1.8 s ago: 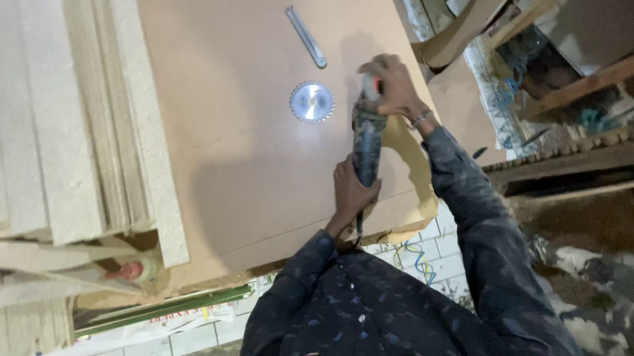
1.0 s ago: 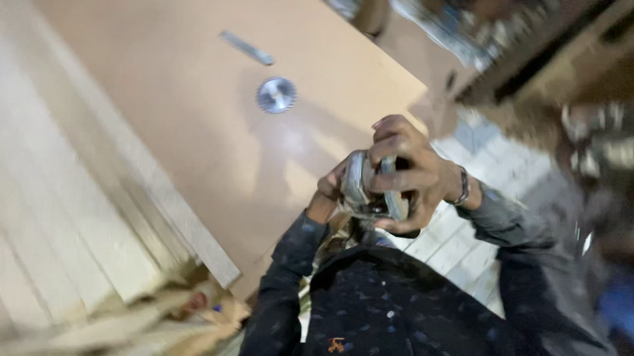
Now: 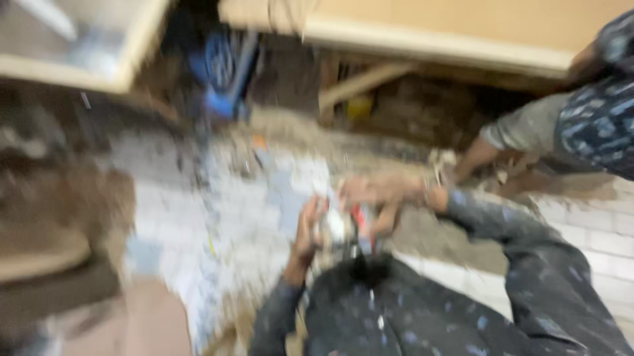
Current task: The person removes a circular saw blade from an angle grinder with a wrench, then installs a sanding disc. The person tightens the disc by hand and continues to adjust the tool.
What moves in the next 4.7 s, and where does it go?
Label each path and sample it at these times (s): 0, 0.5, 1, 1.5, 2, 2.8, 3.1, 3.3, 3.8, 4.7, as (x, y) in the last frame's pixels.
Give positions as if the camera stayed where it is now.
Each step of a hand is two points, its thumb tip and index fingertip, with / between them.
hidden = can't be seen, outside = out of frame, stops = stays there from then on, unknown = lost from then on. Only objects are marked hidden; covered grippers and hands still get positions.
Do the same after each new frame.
angle grinder: (339, 235) (335, 200) (281, 203) (277, 215) (279, 245) (327, 317) (328, 338) (326, 350) stops
grey sanding disc with red center: (362, 223) (361, 180) (296, 187) (303, 227) (300, 243) (370, 301) (375, 303) (374, 306) (341, 320) (358, 321)
small metal lock nut: hidden hidden hidden hidden hidden hidden hidden hidden (340, 322) (358, 323)
left hand: (318, 230)/(318, 202) (343, 206)/(328, 182) (265, 192)/(292, 176) (260, 218)/(302, 211) (261, 244)/(302, 242) (336, 284)/(351, 279) (364, 331)/(364, 277) (375, 322)/(368, 280) (327, 301)/(350, 280) (352, 302)/(361, 302)
right hand: (372, 238)/(353, 225) (374, 171)/(374, 212) (289, 211)/(282, 175) (290, 230)/(298, 209) (280, 251)/(301, 232) (371, 279)/(376, 284) (388, 277)/(382, 282) (392, 276)/(381, 285) (343, 319)/(350, 291) (361, 305)/(367, 295)

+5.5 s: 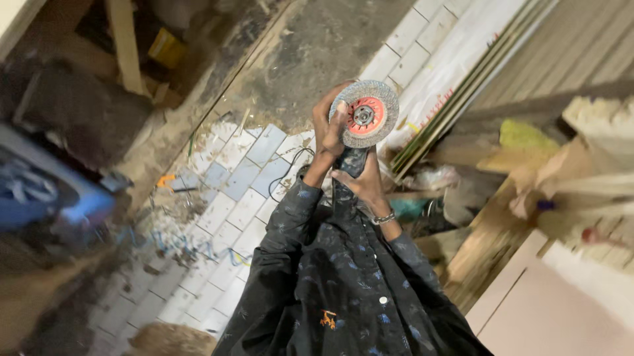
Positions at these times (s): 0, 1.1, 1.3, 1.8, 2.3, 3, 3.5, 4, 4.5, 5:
angle grinder: (350, 163) outside outside outside outside outside outside outside outside (445, 345)
grey sanding disc with red center: (364, 115) outside outside outside outside outside outside outside outside outside
small metal lock nut: (364, 116) outside outside hidden hidden hidden hidden hidden outside outside
left hand: (343, 111)/(351, 88) outside/(511, 336) outside outside outside outside outside outside outside (508, 351)/(503, 351)
right hand: (335, 173)/(352, 139) outside outside outside outside outside outside outside outside outside

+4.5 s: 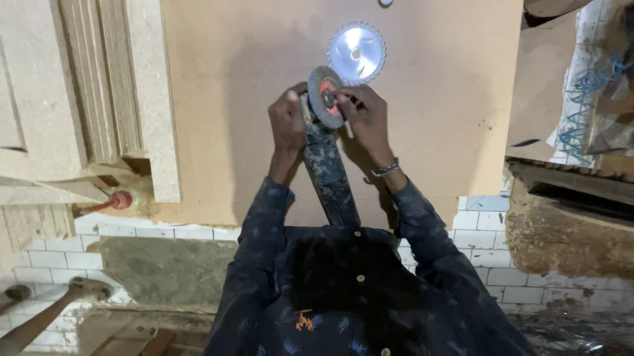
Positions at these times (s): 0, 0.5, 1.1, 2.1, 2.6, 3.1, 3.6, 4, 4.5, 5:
angle grinder: (325, 163) (325, 170) (323, 178) (322, 176) (323, 177) (321, 176) (321, 177) stops
grey sanding disc with red center: (327, 97) (318, 105) (319, 113) (315, 113) (312, 113) (315, 114) (316, 116) stops
small metal lock nut: (329, 98) (320, 106) (311, 114) (310, 114) (306, 115) (308, 119) (322, 107) (315, 118) stops
left hand: (296, 91)/(309, 86) (287, 101)/(294, 94) (293, 106)/(297, 98) (289, 107)/(296, 98) (290, 107)/(295, 98) (287, 106)/(296, 97) (287, 110)/(296, 100) (284, 112)/(296, 102) (286, 115)/(299, 102) (287, 116)/(300, 104)
right hand: (340, 96)/(338, 92) (323, 97)/(318, 94) (315, 118)/(318, 103) (311, 127)/(314, 106) (308, 128)/(307, 105) (314, 133)/(307, 109) (323, 114)/(323, 97) (318, 129)/(318, 115) (309, 135)/(322, 109) (316, 135)/(331, 108)

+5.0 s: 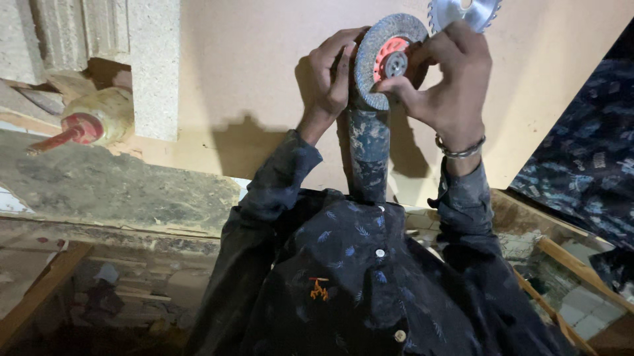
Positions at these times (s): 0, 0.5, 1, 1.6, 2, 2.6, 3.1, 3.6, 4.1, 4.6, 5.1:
angle grinder: (369, 141) (370, 140) (371, 141) (369, 139) (370, 141) (372, 136) (374, 148) (370, 156) (368, 151) (366, 149) (370, 142)
grey sanding disc with red center: (389, 60) (395, 61) (399, 62) (398, 59) (399, 60) (401, 62) (402, 71) (392, 71) stops
small metal lock nut: (395, 64) (398, 65) (405, 66) (404, 62) (405, 61) (407, 65) (409, 76) (398, 75) stops
left hand: (350, 45)/(365, 31) (353, 45)/(366, 32) (359, 44)/(372, 31) (357, 40)/(370, 28) (360, 36)/(377, 28) (359, 41)/(373, 32) (404, 123)/(402, 30) (396, 113)/(394, 37) (398, 106)/(397, 30) (392, 110)/(385, 20) (347, 76)/(354, 32)
right hand: (385, 85)/(420, 56) (402, 87)/(443, 76) (411, 59)/(428, 51) (419, 66)/(420, 52) (409, 62)/(426, 51) (413, 77)/(421, 41) (418, 98)/(416, 61) (398, 99)/(404, 63) (406, 92)/(407, 59) (402, 88)/(410, 62) (408, 86)/(407, 61)

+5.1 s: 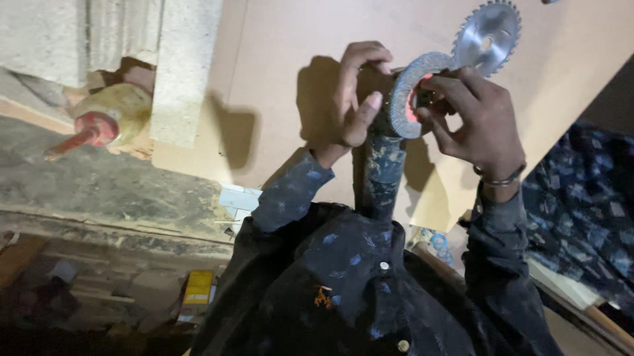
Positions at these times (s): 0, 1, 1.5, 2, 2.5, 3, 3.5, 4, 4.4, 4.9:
angle grinder: (383, 160) (380, 174) (382, 172) (378, 164) (380, 165) (383, 165) (391, 162) (383, 134) (374, 153) (375, 153)
grey sanding disc with red center: (416, 93) (416, 86) (415, 92) (410, 88) (412, 89) (412, 81) (414, 75) (434, 91) (431, 141) (441, 135)
small metal lock nut: (423, 98) (421, 95) (417, 100) (414, 96) (415, 98) (415, 88) (416, 78) (425, 112) (434, 143) (443, 140)
left hand: (377, 97)/(385, 56) (404, 112)/(397, 90) (388, 119)/(389, 117) (421, 152)/(411, 171) (434, 172)/(419, 181) (441, 177)/(431, 175) (345, 55)/(342, 38) (377, 41)/(401, 47) (391, 54)/(414, 62) (398, 60)/(417, 67)
right hand: (426, 111)/(429, 88) (418, 99)/(425, 85) (414, 112)/(418, 86) (403, 103)/(427, 90) (406, 119)/(421, 86) (404, 101)/(418, 76) (391, 100)/(418, 52) (400, 116)/(428, 61) (402, 183)/(440, 96) (400, 170)/(479, 91)

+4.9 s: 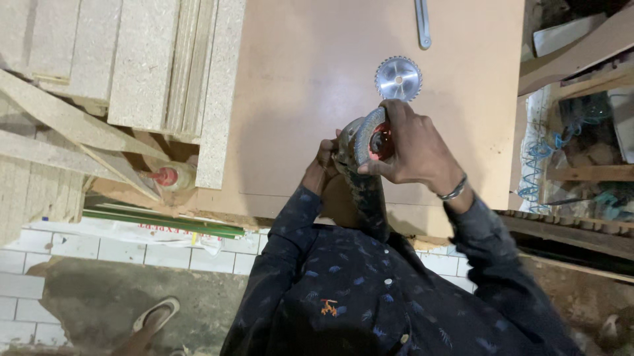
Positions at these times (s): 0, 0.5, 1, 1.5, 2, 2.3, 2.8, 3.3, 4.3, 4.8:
angle grinder: (365, 190) (359, 183) (368, 177) (369, 180) (368, 172) (365, 176) (370, 178) (364, 184) (340, 183) (333, 193)
grey sanding disc with red center: (375, 138) (363, 136) (370, 115) (373, 108) (360, 122) (359, 130) (361, 131) (355, 133) (338, 95) (297, 123)
small metal lock nut: (379, 141) hidden hidden hidden (360, 122) (358, 131) (361, 131) (355, 134) (338, 96) (297, 123)
left hand: (359, 125)/(376, 126) (338, 127)/(354, 126) (352, 120)/(366, 127) (368, 106)/(363, 93) (340, 110)/(346, 112) (334, 110)/(343, 120) (341, 118)/(339, 115) (333, 116)/(343, 126) (323, 103)/(323, 117) (270, 132)/(283, 128)
right hand: (359, 172)/(385, 104) (357, 168)/(345, 104) (353, 131)/(370, 94) (389, 92)/(376, 92) (345, 111)/(335, 106) (347, 111)/(340, 111) (355, 109)/(350, 109) (347, 118)/(344, 108) (333, 73)/(328, 65) (285, 112)/(276, 105)

